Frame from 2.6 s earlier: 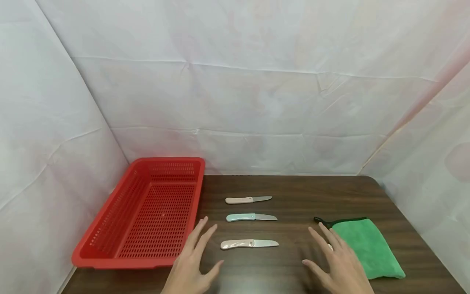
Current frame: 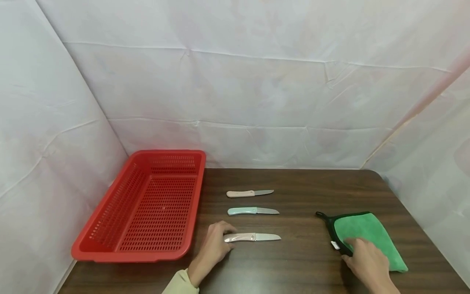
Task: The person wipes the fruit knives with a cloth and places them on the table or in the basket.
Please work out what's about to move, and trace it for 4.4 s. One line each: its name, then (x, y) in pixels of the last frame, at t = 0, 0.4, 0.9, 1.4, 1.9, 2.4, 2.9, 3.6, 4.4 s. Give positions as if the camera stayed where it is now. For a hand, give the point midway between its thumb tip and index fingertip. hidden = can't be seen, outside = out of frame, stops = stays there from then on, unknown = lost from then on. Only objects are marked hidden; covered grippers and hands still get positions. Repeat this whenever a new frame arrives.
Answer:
pink-handled fruit knife: (253, 237) (253, 236) (253, 236) (255, 235) (255, 233) (257, 231) (260, 228) (269, 233) (277, 234)
green cloth with black trim: (367, 241) (367, 240) (368, 242) (369, 242) (372, 243) (367, 237) (357, 238) (339, 228) (312, 226)
left hand: (234, 241) (233, 240) (234, 239) (235, 238) (237, 237) (237, 231) (239, 231) (244, 237) (250, 239)
right hand: (344, 254) (350, 249) (345, 249) (350, 248) (355, 240) (359, 235) (360, 230) (347, 223) (320, 229)

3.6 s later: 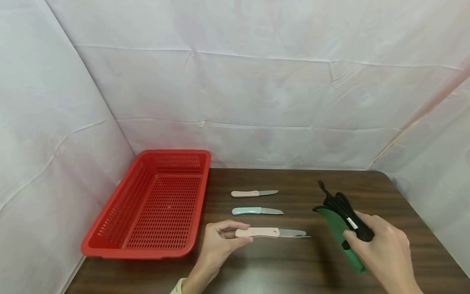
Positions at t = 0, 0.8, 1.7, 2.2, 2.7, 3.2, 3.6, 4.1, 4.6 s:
green cloth with black trim: (344, 229) (316, 226) (317, 231) (317, 235) (312, 231) (321, 231) (323, 232) (310, 229) (302, 228)
left hand: (248, 236) (253, 239) (253, 241) (252, 241) (244, 243) (239, 246) (240, 246) (246, 245) (249, 244)
right hand: (352, 224) (324, 230) (298, 243) (300, 246) (314, 242) (328, 236) (329, 232) (318, 230) (300, 239)

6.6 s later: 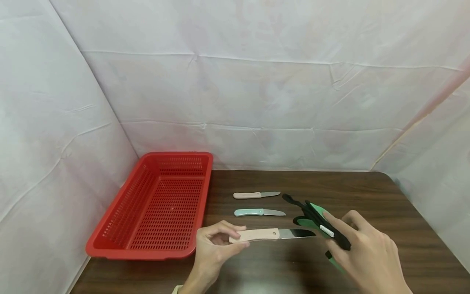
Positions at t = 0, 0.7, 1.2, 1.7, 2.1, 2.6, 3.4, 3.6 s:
pink-handled fruit knife: (272, 234) (277, 231) (275, 233) (272, 232) (268, 231) (270, 231) (271, 225) (270, 225)
green cloth with black trim: (322, 229) (306, 227) (304, 229) (305, 230) (312, 230) (312, 228) (297, 222) (297, 220)
left hand: (241, 245) (247, 242) (246, 242) (242, 243) (237, 242) (241, 240) (244, 236) (244, 234)
right hand: (327, 230) (305, 237) (300, 246) (307, 246) (317, 242) (316, 231) (291, 234) (290, 235)

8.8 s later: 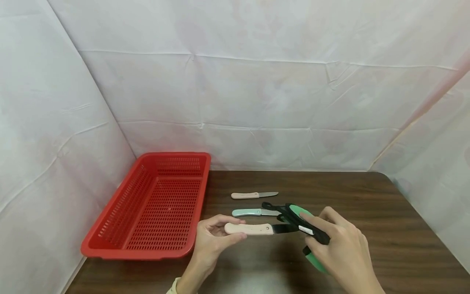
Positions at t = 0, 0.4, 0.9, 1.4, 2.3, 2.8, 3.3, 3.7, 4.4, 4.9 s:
green cloth with black trim: (306, 229) (294, 230) (292, 229) (303, 229) (307, 228) (293, 227) (299, 229) (303, 228) (310, 227) (300, 230)
left hand: (240, 232) (243, 234) (241, 234) (233, 228) (238, 232) (241, 234) (232, 231) (230, 229) (236, 232) (241, 235)
right hand: (305, 230) (290, 237) (290, 240) (300, 234) (306, 230) (288, 238) (296, 235) (301, 233) (307, 229) (298, 235)

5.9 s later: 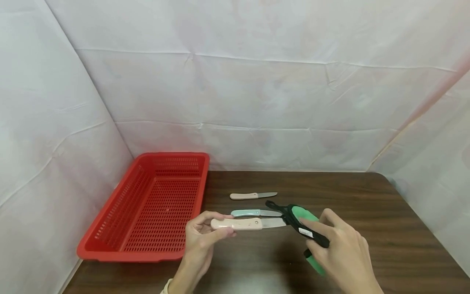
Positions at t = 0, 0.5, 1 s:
pink-handled fruit knife: (254, 224) (249, 220) (240, 212)
green cloth with black trim: (308, 229) (316, 229) (317, 230)
left hand: (227, 228) (224, 224) (213, 218)

